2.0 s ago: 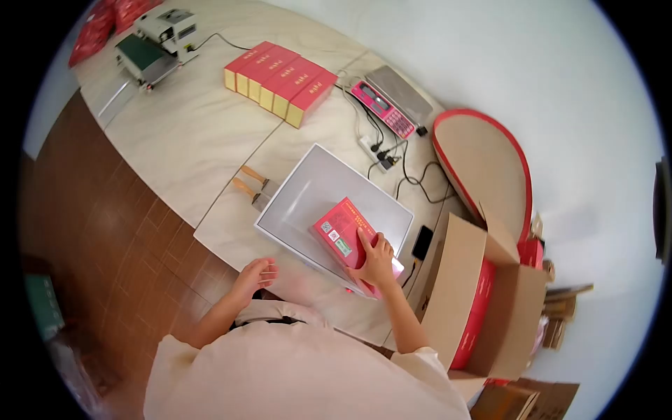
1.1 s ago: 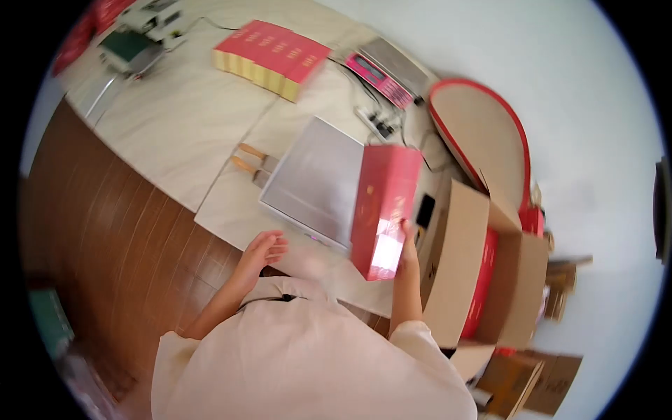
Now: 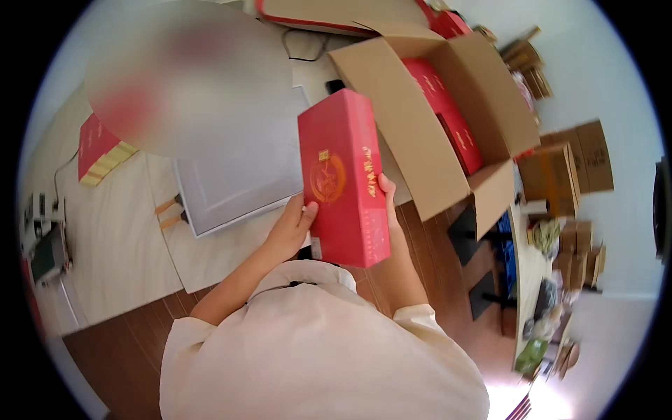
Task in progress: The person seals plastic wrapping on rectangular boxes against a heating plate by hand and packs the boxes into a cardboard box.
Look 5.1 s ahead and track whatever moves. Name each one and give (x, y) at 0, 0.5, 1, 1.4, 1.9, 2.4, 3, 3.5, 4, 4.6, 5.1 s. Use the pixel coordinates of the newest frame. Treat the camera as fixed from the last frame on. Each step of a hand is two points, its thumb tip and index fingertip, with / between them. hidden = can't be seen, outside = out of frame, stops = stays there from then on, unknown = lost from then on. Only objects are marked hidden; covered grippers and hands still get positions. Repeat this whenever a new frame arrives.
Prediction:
red plastic-wrapped gift box: (342, 178) (268, 149) (219, 167) (268, 200) (340, 195) (368, 180) (394, 189) (411, 144) (438, 147) (470, 132) (455, 139)
left hand: (316, 205)/(307, 185) (227, 269)/(226, 260) (205, 247)/(209, 236) (222, 203)/(238, 186) (306, 177)/(303, 167) (369, 160)/(349, 135) (419, 156)/(401, 122) (358, 121)/(350, 115) (424, 107)/(406, 90) (388, 133)/(386, 127) (329, 155)/(331, 153)
right hand: (383, 169)/(348, 163) (258, 164)/(269, 129) (231, 151)/(229, 155) (297, 183)/(272, 185) (361, 197)/(339, 191) (425, 176)/(415, 161) (464, 146)/(442, 127) (471, 136)/(455, 127) (485, 173)/(477, 140) (477, 135)/(485, 118) (457, 148)/(470, 128)

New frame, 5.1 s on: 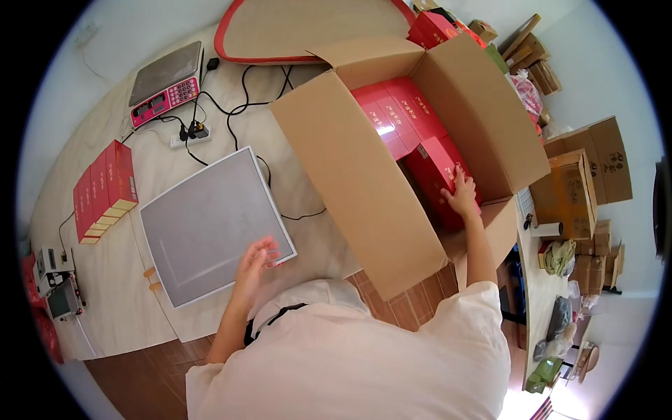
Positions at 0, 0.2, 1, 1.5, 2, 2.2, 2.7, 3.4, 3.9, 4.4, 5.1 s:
red plastic-wrapped gift box: (441, 178) (428, 184) stops
red plastic-wrapped gift box: (122, 175) (122, 175) (122, 175) (122, 175) (124, 163) (126, 161) (91, 163) (173, 228) (165, 235) (183, 227) (183, 226)
red plastic-wrapped gift box: (105, 185) (105, 185) (105, 185) (105, 185) (108, 178) (110, 176) (82, 193) (174, 264) (178, 264) (197, 256) (198, 257)
left hand: (263, 249)/(270, 239) (263, 250)/(271, 240) (112, 253)/(114, 245) (106, 217)/(108, 215) (104, 188)/(110, 185) (106, 180)/(112, 181) (88, 195)/(92, 197) (216, 266)/(199, 260) (182, 292)/(196, 275) (153, 252)/(154, 240) (147, 252)/(159, 242)
right hand: (443, 192)/(459, 165) (427, 202)/(440, 170) (236, 135)/(234, 109) (123, 183)/(128, 174) (116, 158)/(125, 162) (114, 152)/(124, 157) (82, 162)/(92, 148) (155, 238)/(162, 222) (166, 174)/(172, 167) (220, 196)/(226, 181) (220, 196)/(226, 186)

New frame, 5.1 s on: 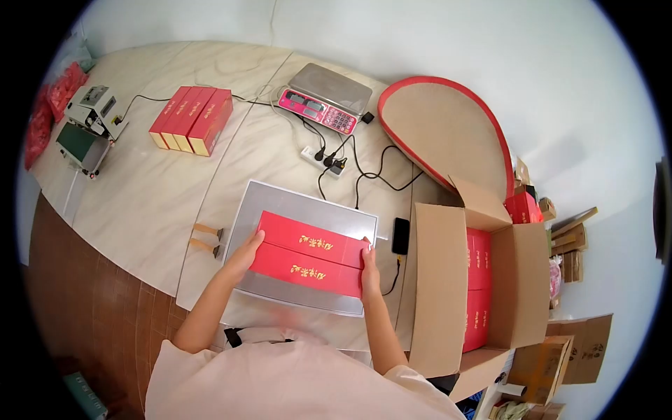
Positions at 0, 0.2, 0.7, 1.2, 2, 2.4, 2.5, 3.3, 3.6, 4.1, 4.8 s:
red plastic-wrapped gift box: (314, 240) (323, 246) (319, 241) (260, 228) (321, 241) (287, 232) (285, 231) (309, 237) (349, 222) (333, 240) (333, 239)
red plastic-wrapped gift box: (308, 272) (317, 278) (314, 272) (257, 261) (315, 272) (280, 262) (277, 262) (287, 262) (306, 220) (294, 228) (287, 225)
left hand: (261, 230)/(267, 228) (269, 236)/(276, 235) (266, 232)/(272, 234) (202, 221)/(212, 226) (269, 230)/(269, 231) (229, 221)/(238, 222) (219, 227)/(226, 227) (281, 270)/(265, 249) (308, 268)/(282, 225) (263, 269)/(266, 242) (262, 258)/(262, 243)
right hand: (368, 247)/(364, 239) (381, 251)/(371, 244) (380, 243)/(370, 236) (318, 225)/(314, 219) (375, 248)/(372, 245) (342, 235)/(341, 233) (342, 232)/(346, 227) (295, 240)/(298, 221) (336, 272)/(361, 230) (366, 270)/(358, 251) (359, 271)/(352, 263)

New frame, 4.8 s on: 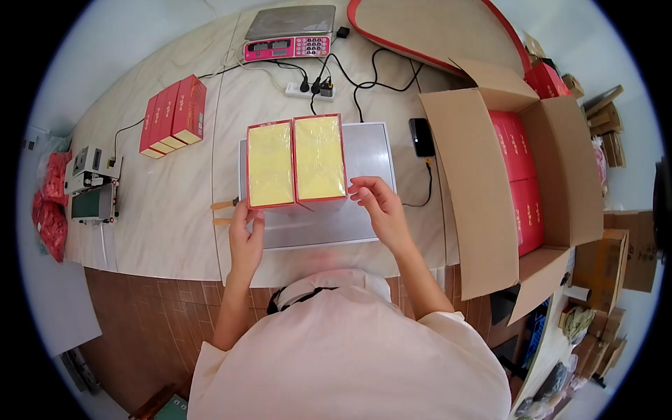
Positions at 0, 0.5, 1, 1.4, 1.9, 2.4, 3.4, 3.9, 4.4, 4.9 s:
red plastic-wrapped gift box: (319, 163) (319, 163) (321, 162) (322, 161) (325, 163) (337, 174) (299, 179) (304, 174) (347, 171) (280, 173)
red plastic-wrapped gift box: (271, 168) (271, 168) (272, 168) (272, 167) (273, 168) (282, 180) (294, 212) (307, 207) (347, 205) (285, 206)
left hand: (258, 212)/(255, 196) (257, 212)/(255, 198) (261, 213)/(257, 198) (262, 211)/(259, 198) (260, 207)/(257, 191) (267, 185)/(270, 178) (338, 228)/(276, 231) (244, 209)/(216, 206) (277, 177)/(289, 183) (222, 188)/(239, 193)
right hand: (361, 189)/(353, 182) (358, 190)/(351, 184) (355, 193)/(349, 186) (353, 192)/(347, 187) (350, 184)/(346, 177) (348, 162)/(344, 163) (292, 157)/(287, 163) (367, 109)/(348, 116) (417, 148)/(402, 144) (341, 143)/(332, 142)

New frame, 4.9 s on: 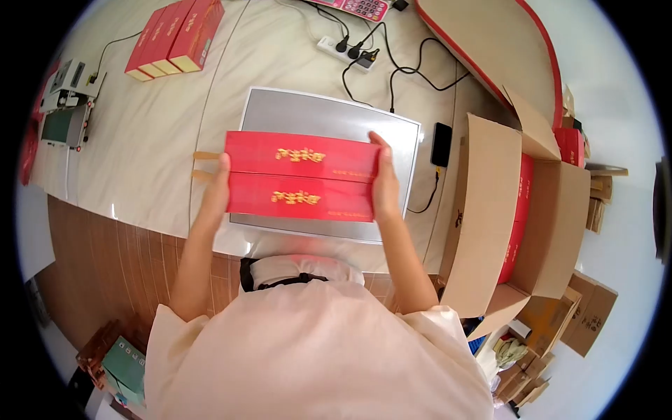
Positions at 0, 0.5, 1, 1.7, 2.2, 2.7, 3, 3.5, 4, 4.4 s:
red plastic-wrapped gift box: (302, 155) (283, 145) (370, 165) (307, 150) (344, 149) (383, 150) (378, 136) stops
red plastic-wrapped gift box: (299, 197) (279, 191) (354, 204) (299, 190) (313, 188) (317, 146) (312, 144) stops
left hand: (222, 154)/(238, 158) (198, 144)/(218, 145) (302, 144)/(307, 143) (228, 209)/(226, 194) (317, 208)/(283, 167) (323, 215)/(290, 151) (288, 210)/(277, 162) (249, 209)/(266, 185) (246, 195)/(265, 177) (249, 168)/(268, 155)
right hand: (390, 147)/(372, 135) (372, 142)/(355, 133) (440, 186)/(424, 178) (349, 114)/(342, 110) (339, 160)/(351, 108) (366, 226)/(403, 158) (366, 218)/(394, 161) (395, 203)/(401, 167) (402, 187)/(401, 162) (403, 153)/(395, 135)

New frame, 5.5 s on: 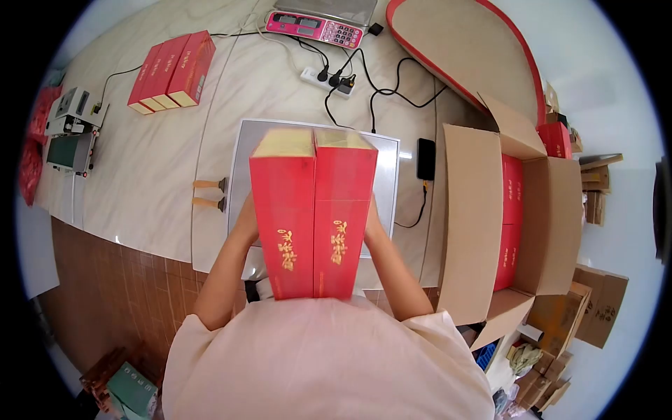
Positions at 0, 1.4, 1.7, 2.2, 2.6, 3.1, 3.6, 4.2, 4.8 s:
red plastic-wrapped gift box: (342, 213) (325, 241) (337, 233) (475, 289) (471, 317) (467, 313) (454, 277) (434, 237) (296, 226)
red plastic-wrapped gift box: (286, 215) (209, 213) (199, 219) (318, 237) (341, 276) (328, 253) (238, 196) (208, 214) (159, 263)
left hand: (281, 193)/(283, 182) (163, 215)/(198, 199) (155, 222)/(190, 204) (308, 273)/(295, 212) (338, 307)/(374, 294) (323, 286)/(358, 266) (174, 205)/(208, 172) (192, 221)/(205, 194) (140, 281)/(151, 255)
right hand: (360, 170)/(333, 180) (318, 233)/(320, 201) (358, 216)/(370, 184) (481, 252)/(468, 242) (481, 294)/(471, 275) (475, 295)/(468, 278) (462, 268)/(445, 247) (459, 237)/(446, 224) (306, 249)/(309, 204)

